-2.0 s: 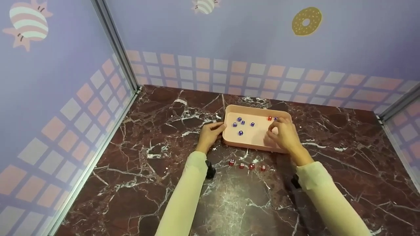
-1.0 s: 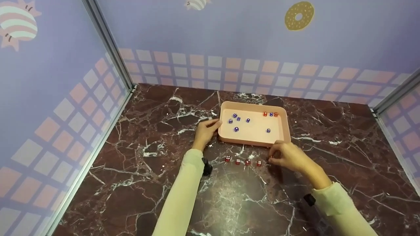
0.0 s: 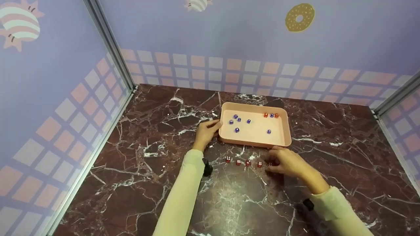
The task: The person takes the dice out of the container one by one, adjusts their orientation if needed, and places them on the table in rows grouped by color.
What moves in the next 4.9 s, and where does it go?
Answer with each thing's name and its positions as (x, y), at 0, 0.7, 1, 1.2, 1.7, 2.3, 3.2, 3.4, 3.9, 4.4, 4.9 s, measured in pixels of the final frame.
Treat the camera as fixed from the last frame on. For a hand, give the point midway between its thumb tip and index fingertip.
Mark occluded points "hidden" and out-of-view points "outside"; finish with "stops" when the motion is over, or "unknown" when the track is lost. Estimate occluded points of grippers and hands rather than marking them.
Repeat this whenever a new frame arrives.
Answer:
red die: (266, 115) (266, 115) (266, 115) (266, 115) (266, 115) (265, 116) (267, 117) (267, 118) (279, 140) (281, 161) (279, 166)
right hand: (265, 162) (269, 134) (269, 125) (269, 121) (268, 115) (265, 114) (265, 115) (265, 116) (278, 138) (279, 158) (277, 165)

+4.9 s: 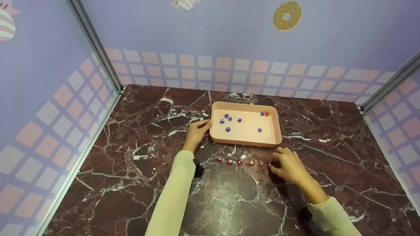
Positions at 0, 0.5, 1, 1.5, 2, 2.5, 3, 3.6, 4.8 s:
red die: (267, 114) (267, 114) (267, 114) (267, 114) (267, 114) (267, 114) (268, 116) (270, 118) (280, 142)
right hand: (268, 163) (268, 162) (268, 142) (272, 124) (268, 114) (266, 114) (265, 116) (268, 119) (277, 141)

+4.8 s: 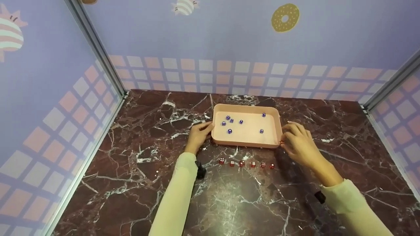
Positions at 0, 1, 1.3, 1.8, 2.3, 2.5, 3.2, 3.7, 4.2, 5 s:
red die: (282, 142) (283, 165) stops
blue die: (230, 131) (230, 131) (230, 131) (230, 131) (230, 131) (230, 131) (230, 131) (231, 134) (232, 135) (223, 164)
right hand: (279, 142) (281, 164) (278, 160) (261, 143) (240, 129) (235, 128) (229, 129) (229, 131) (229, 132) (221, 163)

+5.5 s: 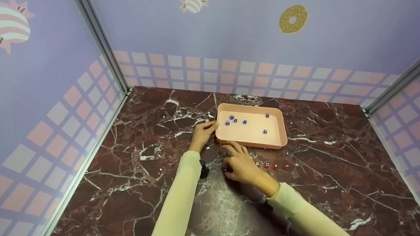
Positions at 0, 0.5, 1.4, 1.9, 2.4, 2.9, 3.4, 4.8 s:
blue die: (265, 132) (265, 132) (265, 132) (265, 132) (265, 132) (266, 133) (263, 134) (237, 171)
right hand: (224, 169) (226, 149) (251, 131) (262, 128) (264, 130) (266, 132) (261, 132) (234, 170)

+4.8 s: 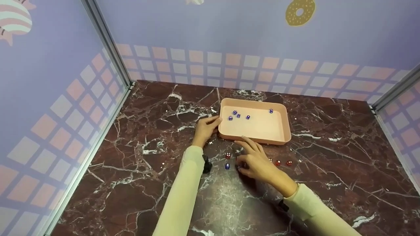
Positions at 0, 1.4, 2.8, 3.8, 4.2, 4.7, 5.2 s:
blue die: (230, 118) (230, 118) (230, 118) (240, 132) (245, 148) (249, 167) (250, 168)
right hand: (236, 165) (233, 135) (228, 116) (237, 130) (242, 148) (247, 165) (247, 167)

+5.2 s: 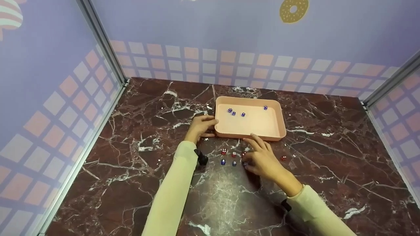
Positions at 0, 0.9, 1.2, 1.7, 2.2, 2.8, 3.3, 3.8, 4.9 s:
blue die: (243, 115) (243, 115) (243, 115) (243, 115) (243, 114) (243, 115) (246, 119) (247, 118) (252, 128)
right hand: (242, 162) (244, 151) (245, 126) (243, 113) (242, 111) (243, 114) (246, 118) (246, 118) (249, 127)

